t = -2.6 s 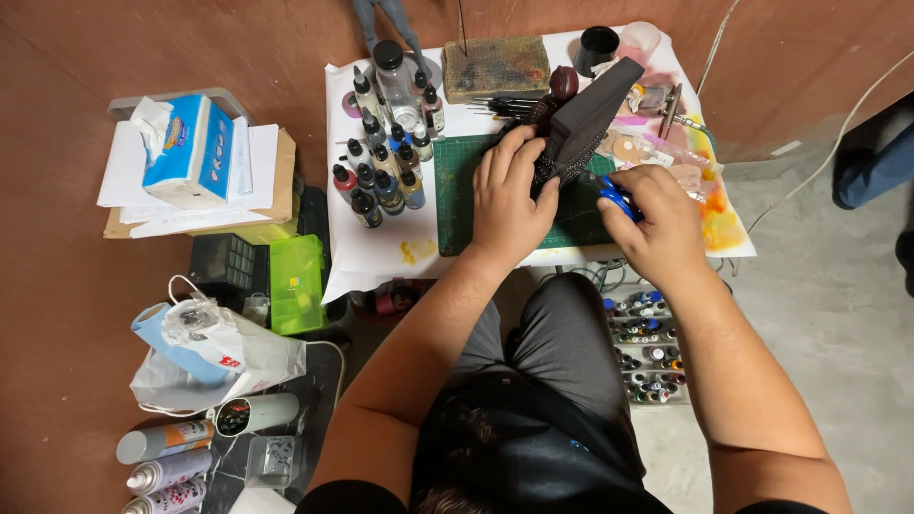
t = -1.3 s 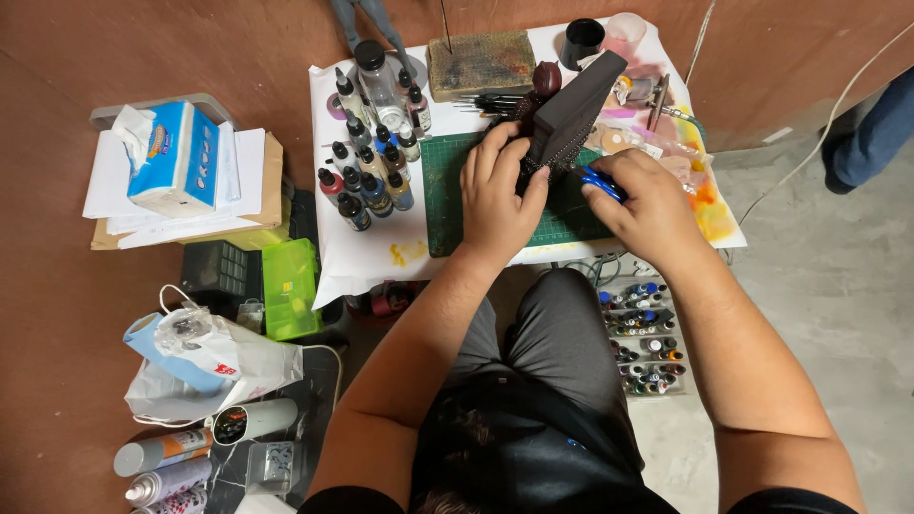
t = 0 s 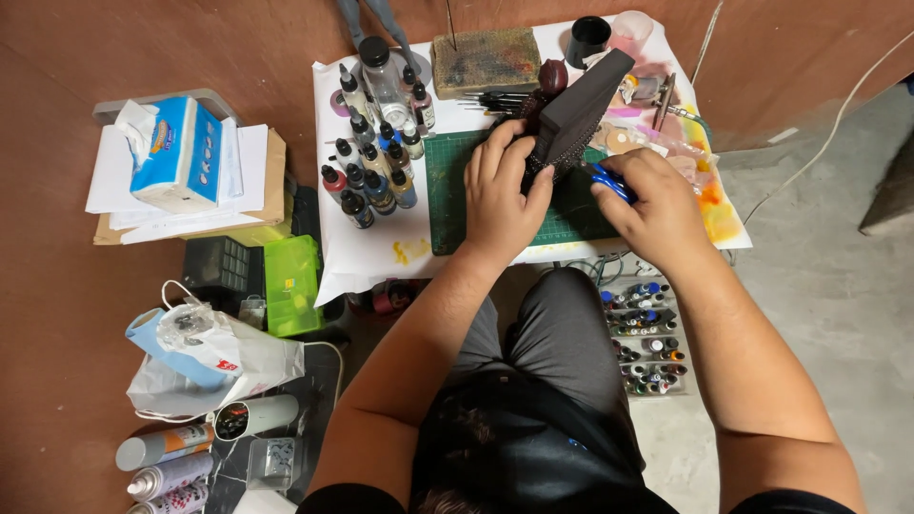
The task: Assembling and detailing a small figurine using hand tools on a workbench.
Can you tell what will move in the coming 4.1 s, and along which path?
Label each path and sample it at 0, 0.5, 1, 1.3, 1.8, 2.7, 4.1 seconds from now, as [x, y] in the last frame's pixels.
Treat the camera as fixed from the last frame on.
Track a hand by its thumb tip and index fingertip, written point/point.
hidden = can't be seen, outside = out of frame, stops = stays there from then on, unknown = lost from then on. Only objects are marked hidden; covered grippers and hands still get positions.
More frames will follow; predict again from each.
dark red figurine on black slab base: [563, 117] [565, 117] [565, 116] [565, 116] [566, 114] [568, 115] [544, 123]
blue-handled cutting pliers: [608, 180] [606, 185] [603, 182] [606, 178] [610, 162] [611, 179] [564, 220]
thin metal chain: [564, 157] [564, 157] [564, 157] [564, 157] [564, 157] [564, 157] [525, 180]
left hand: [548, 169]/[535, 146] [555, 169]/[538, 142] [549, 167]/[537, 142] [549, 168]/[537, 142] [550, 168]/[537, 142] [550, 171]/[536, 141] [508, 165]/[513, 160]
right hand: [598, 187]/[603, 164] [594, 191]/[599, 169] [592, 192]/[595, 168] [596, 187]/[597, 165] [608, 177]/[605, 153] [600, 183]/[604, 161] [552, 224]/[558, 203]

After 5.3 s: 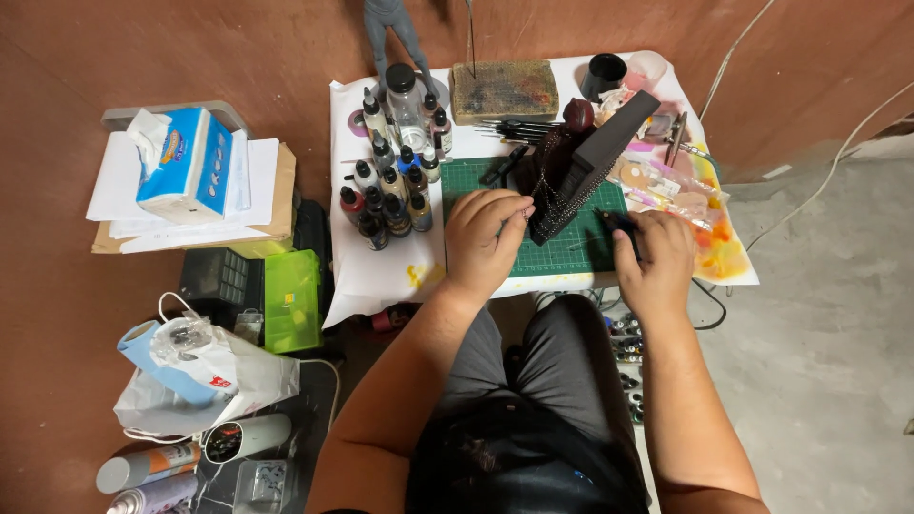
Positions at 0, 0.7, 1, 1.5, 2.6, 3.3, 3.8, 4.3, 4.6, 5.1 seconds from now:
dark red figurine on black slab base: [577, 163] [577, 163] [567, 156] [578, 155] [561, 153] [552, 148] [556, 146] [569, 143] [577, 145] [577, 145]
thin metal chain: [546, 204] [548, 195] [535, 187] [546, 185] [554, 176] [563, 167] [570, 164] [601, 191] [612, 188] [617, 188]
left hand: [525, 206]/[530, 203] [525, 197]/[531, 191] [524, 204]/[531, 199] [559, 227]/[566, 224] [572, 215]/[579, 211] [584, 207]/[590, 198] [595, 201]/[602, 189] [601, 197]/[605, 189] [601, 196]/[604, 186] [610, 196]/[608, 190]
right hand: [617, 234]/[630, 214] [574, 211]/[610, 177] [563, 184]/[590, 145] [630, 178]/[631, 156] [595, 180]/[597, 187] [606, 174]/[607, 184] [616, 176]/[621, 179] [629, 182]/[640, 174] [627, 184]/[661, 158] [633, 172]/[647, 167]

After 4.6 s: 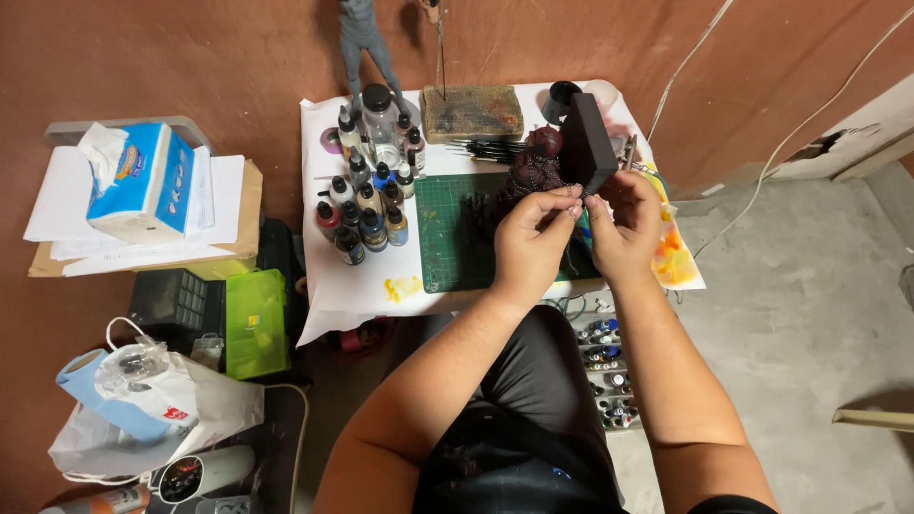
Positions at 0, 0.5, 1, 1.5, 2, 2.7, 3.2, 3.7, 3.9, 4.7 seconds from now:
dark red figurine on black slab base: [563, 157] [563, 157] [563, 157] [563, 157] [563, 157] [563, 157] [572, 171] [586, 166] [593, 165] [636, 188]
thin metal chain: [583, 201] [587, 201] [585, 200] [577, 198] [575, 195] [548, 195] [556, 204] [560, 200] stops
left hand: [573, 208]/[576, 199] [581, 208]/[580, 203] [578, 203]/[583, 199] [572, 202]/[582, 198] [568, 200]/[579, 199] [526, 200]/[532, 192] [535, 185]/[540, 187] [551, 190]/[544, 188] [552, 192]/[548, 187] [566, 180]/[590, 162]
right hand: [594, 198]/[624, 174] [599, 187]/[612, 182] [595, 196]/[592, 191] [575, 213]/[576, 206] [576, 202]/[575, 199] [587, 188]/[582, 188] [586, 188]/[583, 188] [587, 190]/[581, 191] [588, 189]/[583, 191] [573, 193]/[570, 195]

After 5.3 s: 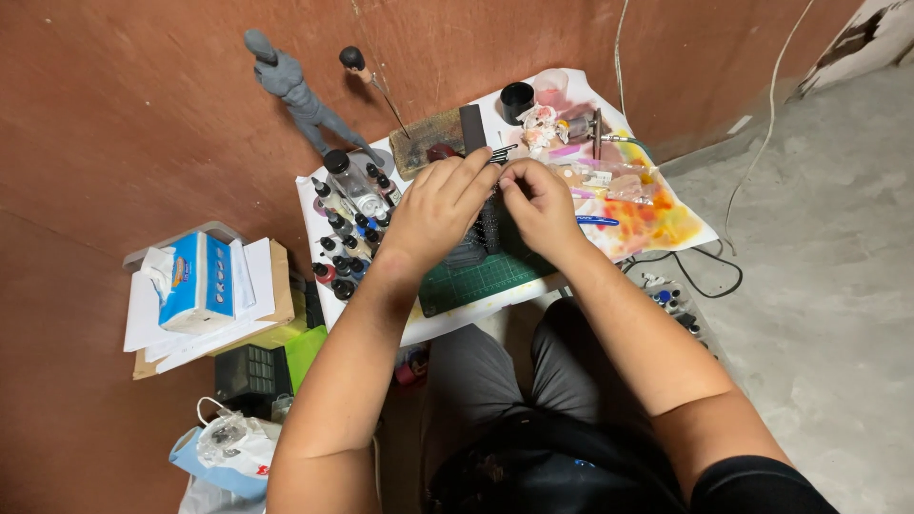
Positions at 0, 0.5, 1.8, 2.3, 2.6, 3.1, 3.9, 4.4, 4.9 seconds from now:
dark red figurine on black slab base: [480, 193] [486, 176] [480, 177] [483, 179] [483, 181] [481, 183] [488, 180] [493, 177] [496, 178]
thin metal chain: [494, 188] [495, 186] [488, 187] [489, 187] [489, 190] [486, 186] [498, 168] [506, 167] [506, 166]
right hand: [505, 179]/[504, 185] [499, 191]/[501, 198] [497, 184]/[500, 187] [499, 184]/[497, 186] [495, 184]/[489, 188] [499, 185]/[497, 184] [501, 151]/[503, 142] [506, 147]/[509, 141] [513, 145]/[515, 136]

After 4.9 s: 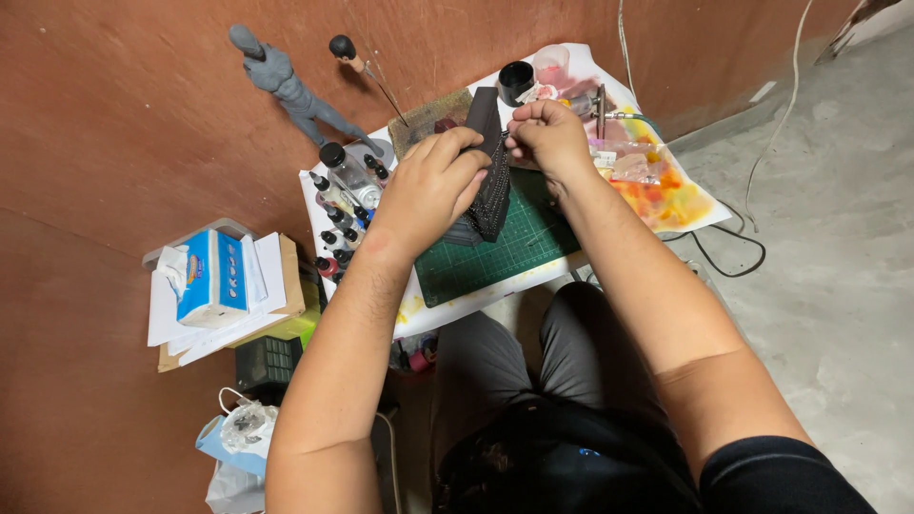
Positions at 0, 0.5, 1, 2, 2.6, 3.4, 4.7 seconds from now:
dark red figurine on black slab base: [488, 166] [485, 166] [481, 164] [462, 173] stops
thin metal chain: [503, 151] [498, 179] [488, 192] [447, 219] stops
left hand: [481, 171]/[479, 165] [482, 170]/[481, 162] [480, 171]/[484, 159] [454, 172]/[458, 161] [456, 161]/[457, 159] [454, 164]/[456, 163] [448, 164]/[450, 159]
right hand: [512, 128]/[515, 119] [517, 167]/[517, 153] [501, 174]/[504, 154] [470, 171]/[467, 130] [468, 174]/[466, 135] [465, 177]/[464, 136] [471, 169]/[462, 136]

